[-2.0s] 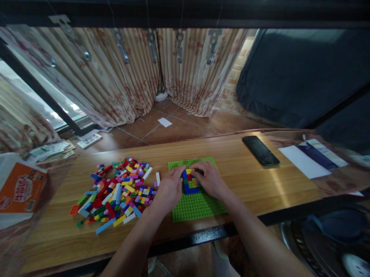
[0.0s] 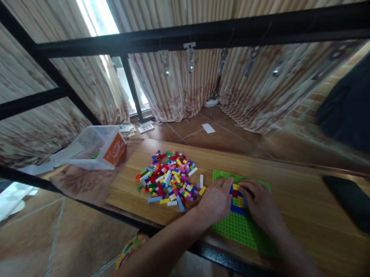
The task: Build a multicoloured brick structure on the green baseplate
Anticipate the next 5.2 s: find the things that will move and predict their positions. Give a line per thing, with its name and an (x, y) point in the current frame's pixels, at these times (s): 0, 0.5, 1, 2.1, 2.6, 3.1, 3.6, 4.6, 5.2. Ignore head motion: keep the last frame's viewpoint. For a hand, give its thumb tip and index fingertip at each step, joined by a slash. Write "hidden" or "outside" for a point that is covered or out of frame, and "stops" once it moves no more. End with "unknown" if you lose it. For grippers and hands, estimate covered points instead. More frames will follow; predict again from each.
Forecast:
grey brick: hidden hidden hidden hidden hidden hidden hidden (194, 172) (238, 192)
left hand: (231, 197)/(235, 180) (232, 194)/(235, 177) (173, 156)/(178, 154) (153, 182)/(149, 179) (153, 180)/(154, 178) (159, 170)/(160, 172) (157, 174)/(154, 174) (198, 179)/(196, 174) (243, 196)/(238, 189)
right hand: (241, 189)/(238, 187) (240, 191)/(236, 187) (240, 193)/(238, 186) (240, 193)/(239, 187) (240, 192)/(238, 187) (239, 192)/(237, 187) (239, 193)/(237, 187) (258, 186)/(251, 181) (236, 199)/(232, 186)

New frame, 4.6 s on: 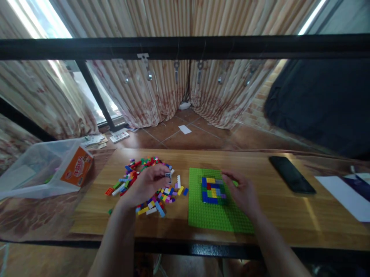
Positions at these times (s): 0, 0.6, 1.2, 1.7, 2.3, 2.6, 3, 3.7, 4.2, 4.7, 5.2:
grey brick: (168, 176) (209, 186) stops
left hand: (172, 182)/(170, 177) (212, 188)/(210, 183) (203, 187)/(204, 184) (201, 187)/(206, 184) (205, 186)/(205, 178) (206, 185)/(205, 179) (205, 185)/(205, 180) (206, 187)/(205, 178) (209, 191)/(206, 180) (199, 182)/(198, 173) (130, 176)/(136, 174)
right hand: (224, 176)/(220, 173) (208, 193)/(204, 182) (209, 193)/(207, 183) (216, 185)/(215, 179) (215, 185)/(214, 175) (215, 185)/(213, 175) (215, 185)/(214, 173) (220, 181)/(218, 173) (221, 183)/(218, 176) (221, 181)/(220, 176) (221, 181)/(221, 178)

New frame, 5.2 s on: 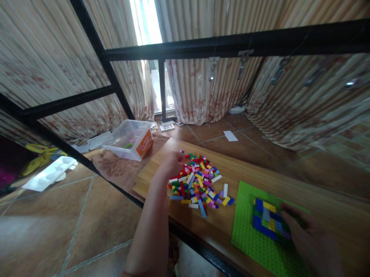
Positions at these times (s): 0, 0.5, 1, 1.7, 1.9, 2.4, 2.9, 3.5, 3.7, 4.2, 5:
green baseplate: (272, 227) (272, 227) (272, 227) (272, 227) (272, 227) (272, 227) (272, 227) (272, 227) (272, 227) (272, 227) (282, 231)
small red brick: hidden hidden (203, 169) (273, 206) (291, 208) (276, 207) (276, 208) (275, 208) (281, 210) stops
left hand: (182, 163)/(186, 164) (181, 173)/(184, 172) (206, 174)/(205, 173) (258, 211)/(267, 205) (253, 207)/(262, 202) (250, 206)/(258, 203) (251, 209)/(259, 206) (253, 211)/(262, 211) (251, 206)/(259, 205) (233, 185)/(237, 182) (168, 171)/(169, 167)
right hand: (283, 212)/(281, 208) (282, 211)/(280, 208) (284, 208)/(281, 206) (284, 212)/(278, 204) (300, 212)/(292, 205) (284, 211)/(277, 206) (282, 212)/(275, 207) (280, 211)/(275, 205) (292, 211)/(287, 201) (285, 212)/(283, 204) (267, 230)/(267, 204)

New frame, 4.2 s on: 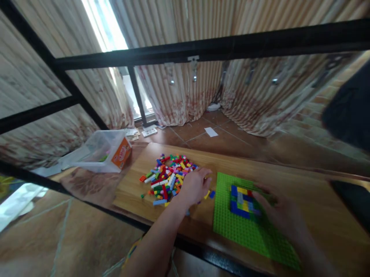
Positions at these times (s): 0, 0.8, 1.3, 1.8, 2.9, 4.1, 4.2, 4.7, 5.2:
green baseplate: (247, 215) (253, 211) (255, 213) (254, 215) (260, 212) (253, 212) stops
white brick: hidden hidden hidden hidden (219, 188) (264, 198) stops
left hand: (209, 179)/(213, 175) (149, 178)/(149, 174) (158, 172)/(158, 169) (174, 182)/(171, 181) (225, 189)/(220, 189) (238, 204)/(239, 200) (237, 203)/(238, 200) stops
right hand: (253, 193)/(253, 186) (243, 213)/(241, 189) (243, 214)/(241, 189) (243, 215)/(241, 189) (231, 208)/(234, 184) (264, 205)/(262, 190) (263, 205)/(261, 190) stops

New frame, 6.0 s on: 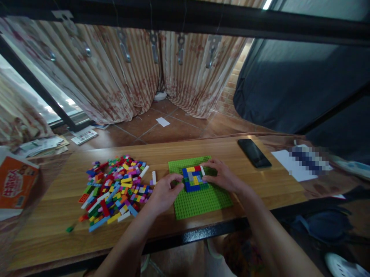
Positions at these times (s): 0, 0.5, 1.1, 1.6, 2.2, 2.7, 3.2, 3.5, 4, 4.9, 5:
left hand: (182, 185)/(185, 180) (182, 184)/(184, 180) (182, 184)/(184, 181) (181, 184)/(184, 181) (181, 185)/(184, 181) (182, 185)/(184, 182) (182, 187)/(183, 182) (182, 184)/(183, 178) (135, 175)/(140, 172) (111, 191)/(110, 193) (116, 184)/(111, 189)
right hand: (203, 178)/(200, 167) (202, 179)/(199, 166) (203, 164)/(200, 167) (202, 165)/(200, 169) (207, 160)/(203, 165) (202, 164)/(202, 166) (204, 163)/(202, 166) (203, 164)/(202, 167) (199, 164)/(203, 167) (206, 159)/(204, 165) (209, 158)/(207, 162)

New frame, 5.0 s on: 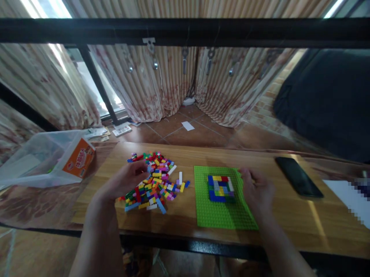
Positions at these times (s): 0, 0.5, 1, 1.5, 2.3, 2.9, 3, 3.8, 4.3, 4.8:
light blue brick: (149, 169) (201, 183) (210, 188) (205, 189) hidden hidden hidden hidden hidden hidden
small orange brick: hidden hidden hidden hidden hidden hidden hidden (153, 165) (208, 191) (213, 189)
left hand: (151, 175)/(146, 178) (199, 185)/(200, 189) (205, 189)/(209, 192) (197, 190)/(201, 192) (135, 163)/(140, 158) (133, 168)/(142, 162) (132, 170)/(142, 165) (155, 164)/(156, 168) (210, 191)/(210, 191) (212, 186)/(211, 189)
right hand: (242, 169)/(238, 173) (240, 169)/(237, 173) (238, 171)/(235, 175) (237, 172)/(235, 176) (231, 175)/(231, 177) (228, 175)/(229, 178) (228, 176)/(229, 178) (228, 174)/(228, 177) (230, 176)/(228, 179) (232, 176)/(229, 179)

